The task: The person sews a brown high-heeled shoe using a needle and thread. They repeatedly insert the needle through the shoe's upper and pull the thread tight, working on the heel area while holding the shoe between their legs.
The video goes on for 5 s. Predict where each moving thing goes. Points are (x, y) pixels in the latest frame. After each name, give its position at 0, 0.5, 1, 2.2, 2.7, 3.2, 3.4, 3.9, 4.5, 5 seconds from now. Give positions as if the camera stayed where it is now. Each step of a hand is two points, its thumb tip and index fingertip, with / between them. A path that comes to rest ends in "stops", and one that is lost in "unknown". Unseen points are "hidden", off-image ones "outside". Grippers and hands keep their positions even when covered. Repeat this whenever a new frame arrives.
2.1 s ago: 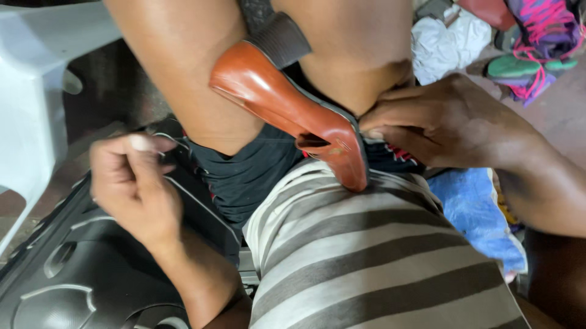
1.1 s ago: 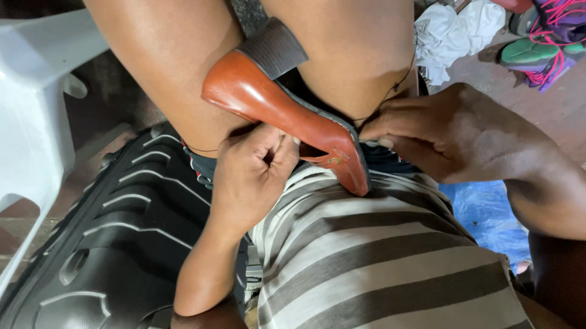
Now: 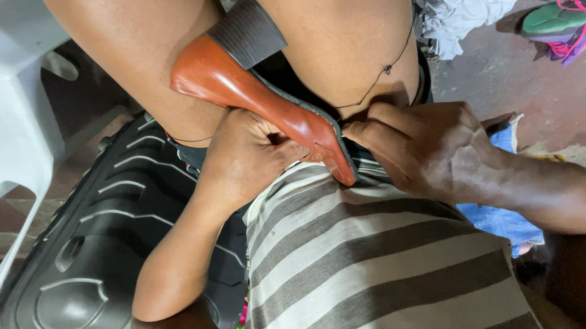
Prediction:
brown high-heeled shoe: (266, 101) (274, 105) (279, 103) (278, 105) (272, 112) (272, 109) (271, 113) (273, 117) (274, 111) (283, 108)
stitching awl needle: hidden hidden hidden (382, 159) (384, 171) (390, 159) (391, 156) (416, 142) (374, 151) (385, 153)
black thread: (190, 140) (191, 144) (370, 125) (322, 164) (378, 86) (383, 100) (384, 103) (371, 129) (243, 150) (178, 117)
left hand: (314, 137)/(319, 135) (315, 147)/(317, 138) (322, 149)/(319, 136) (305, 170)/(317, 148) (374, 180)/(384, 109) (386, 190)/(375, 106) (384, 191)/(378, 95) (264, 153)/(252, 137) (133, 139)/(132, 182) (293, 149)/(284, 133)
right hand: (374, 137)/(356, 126) (372, 149)/(393, 132) (396, 126)/(446, 106) (364, 159)/(365, 154) (378, 180)/(385, 169) (426, 137)/(420, 114) (422, 148)/(407, 114) (405, 169)/(393, 119) (334, 171)/(338, 120) (345, 187)/(344, 111)

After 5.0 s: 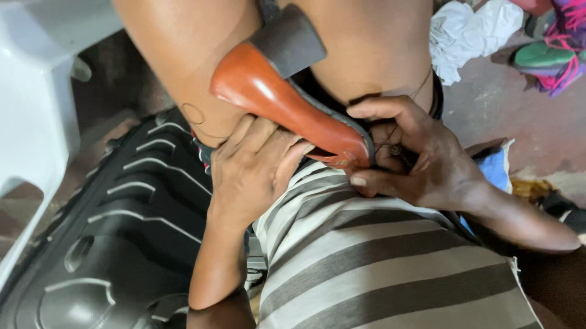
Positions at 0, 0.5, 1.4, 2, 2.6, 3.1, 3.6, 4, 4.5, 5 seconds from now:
brown high-heeled shoe: (295, 108) (293, 108) (286, 110) (289, 109) (288, 120) (295, 135) (296, 134) (288, 126) (288, 116) (278, 112)
stitching awl needle: (395, 150) (391, 149) (397, 113) (400, 84) (399, 130) (372, 169) (349, 202) (352, 171) (361, 145) hidden
black thread: (194, 117) (222, 128) (208, 130) (205, 129) (226, 143) (225, 137) (221, 138) (219, 138) (225, 136) (218, 136)
left hand: (305, 148)/(296, 132) (304, 136)/(283, 156) (317, 145)/(308, 133) (295, 149)/(274, 152) (332, 156)/(321, 140) (303, 193)/(307, 158) (307, 193)/(311, 159) (323, 175)/(318, 159) (342, 162)/(329, 145) (337, 152)/(324, 134)
right hand: (356, 184)/(354, 110) (368, 183)/(367, 104) (405, 116)/(397, 136) (384, 96)/(387, 119) (413, 102)/(390, 138) (443, 153)/(424, 135) (381, 209)/(354, 197) (400, 183)/(366, 168) (397, 153)/(367, 139) (389, 149)/(358, 131)

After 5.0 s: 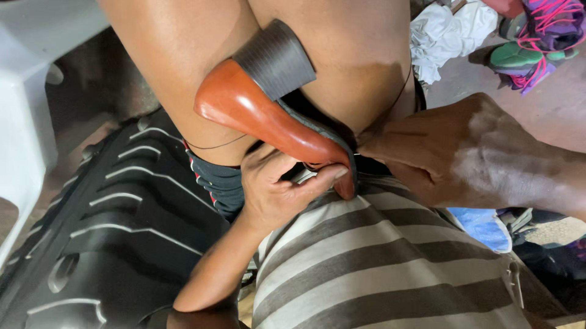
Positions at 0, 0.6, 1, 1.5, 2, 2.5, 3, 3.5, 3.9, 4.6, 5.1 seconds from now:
brown high-heeled shoe: (282, 122) (282, 118) (276, 115) (290, 119) (308, 123) (298, 116) (295, 118) (288, 114) (282, 114) stops
stitching awl needle: hidden hidden hidden (367, 153) (373, 149) (378, 144) (369, 150) (366, 146) (359, 148) hidden hidden
black thread: (218, 144) (218, 144) (214, 142) (170, 197) (220, 156) (207, 151) (213, 146) (215, 145) (209, 146) (208, 145) (211, 149)
left hand: (340, 165)/(328, 148) (341, 162)/(325, 145) (338, 161)/(324, 144) (246, 156)/(249, 163) (297, 173)/(283, 153) (276, 148)/(291, 142) (326, 158)/(330, 146) (313, 158)/(319, 150) (323, 158)/(328, 150) (322, 160)/(332, 152) (329, 160)/(326, 147)
right hand: (390, 165)/(361, 146) (390, 165)/(375, 153) (383, 158)/(377, 152) (398, 160)/(367, 146) (405, 152)/(383, 143) (402, 145)/(383, 136) (391, 157)/(376, 144) (387, 157)/(377, 142) (393, 159)/(371, 142) (369, 169)/(389, 133) (365, 155)/(398, 142)

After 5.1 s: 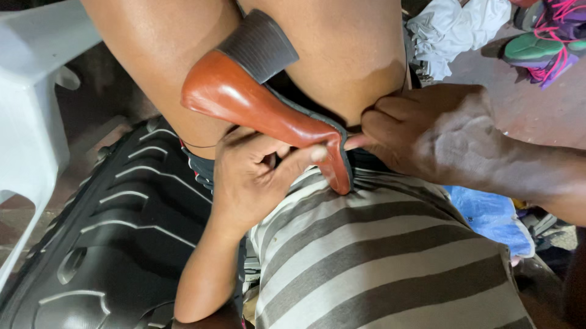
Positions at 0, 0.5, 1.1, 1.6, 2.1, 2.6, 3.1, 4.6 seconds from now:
stitching awl needle: hidden hidden (362, 140) (377, 136) (393, 133) (379, 137) (390, 160) hidden
black thread: (200, 146) (207, 142) (208, 144) (204, 149) (366, 136) (375, 138) (229, 143) (385, 109)
left hand: (316, 156)/(312, 142) (319, 144)/(320, 133) (316, 150)/(315, 146) (312, 152)/(311, 147) (309, 156)/(304, 139) (367, 157)/(365, 130) (354, 167)/(365, 140) (387, 179)/(389, 81)
right hand: (356, 151)/(389, 137) (357, 144)/(397, 130) (383, 139)/(365, 130) (355, 151)/(388, 129) (399, 129)/(432, 113) (387, 154)/(406, 128) (374, 177)/(362, 143) (439, 136)/(432, 104)

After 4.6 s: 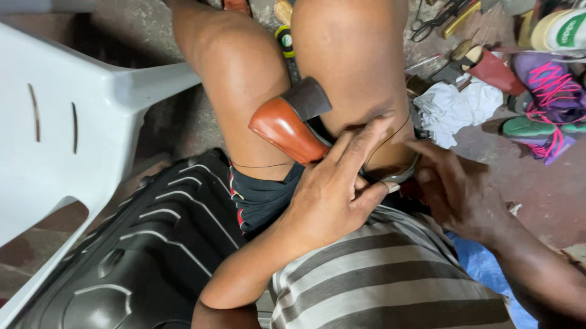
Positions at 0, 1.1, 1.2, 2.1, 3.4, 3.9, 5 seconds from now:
brown high-heeled shoe: (302, 135) (317, 147) (318, 145) (317, 142) (307, 152) (307, 141) (325, 139)
black thread: (385, 142) (391, 163) (395, 135) (270, 165) (372, 156) (261, 149) (275, 141)
left hand: (385, 191)/(384, 113) (321, 187)/(281, 187) (310, 182)/(288, 167) (218, 158)/(219, 188) (306, 163)/(294, 164) (315, 170)/(296, 172) (327, 164)/(305, 169)
right hand: (429, 171)/(421, 144) (354, 200)/(362, 149) (356, 198)/(362, 148) (351, 185)/(356, 144) outside (344, 240)/(346, 232) (375, 180)/(374, 160)

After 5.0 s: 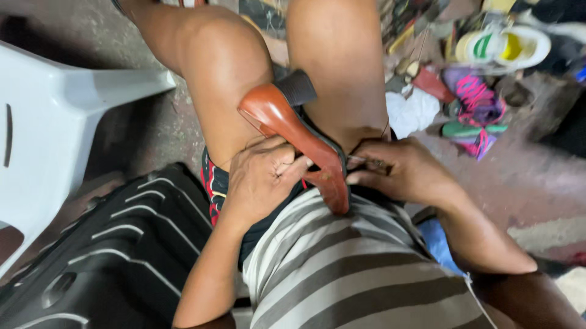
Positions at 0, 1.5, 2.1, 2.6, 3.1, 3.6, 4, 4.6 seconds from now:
brown high-heeled shoe: (302, 139) (293, 127) (285, 150) (283, 148) (283, 142) (288, 133) (283, 128) (284, 125)
stitching awl needle: (364, 163) (369, 113) (346, 155) (328, 189) (332, 182) (338, 158) (331, 154) (333, 156)
black thread: (252, 142) (262, 132) (234, 155) (245, 159) (247, 155) (254, 147) (250, 141) (252, 139)
left hand: (306, 163)/(285, 169) (304, 165)/(296, 147) (284, 183)/(287, 173) (292, 185)/(292, 173) (304, 175)/(303, 168) (324, 178)/(311, 159) (317, 167)/(308, 149) (318, 167)/(307, 147)
right hand: (352, 177)/(350, 158) (353, 123)/(360, 144) (429, 123)/(412, 116) (363, 195)/(342, 182) (383, 190)/(342, 174) (368, 165)/(345, 150) (361, 155)/(338, 150) (365, 161)/(338, 149)

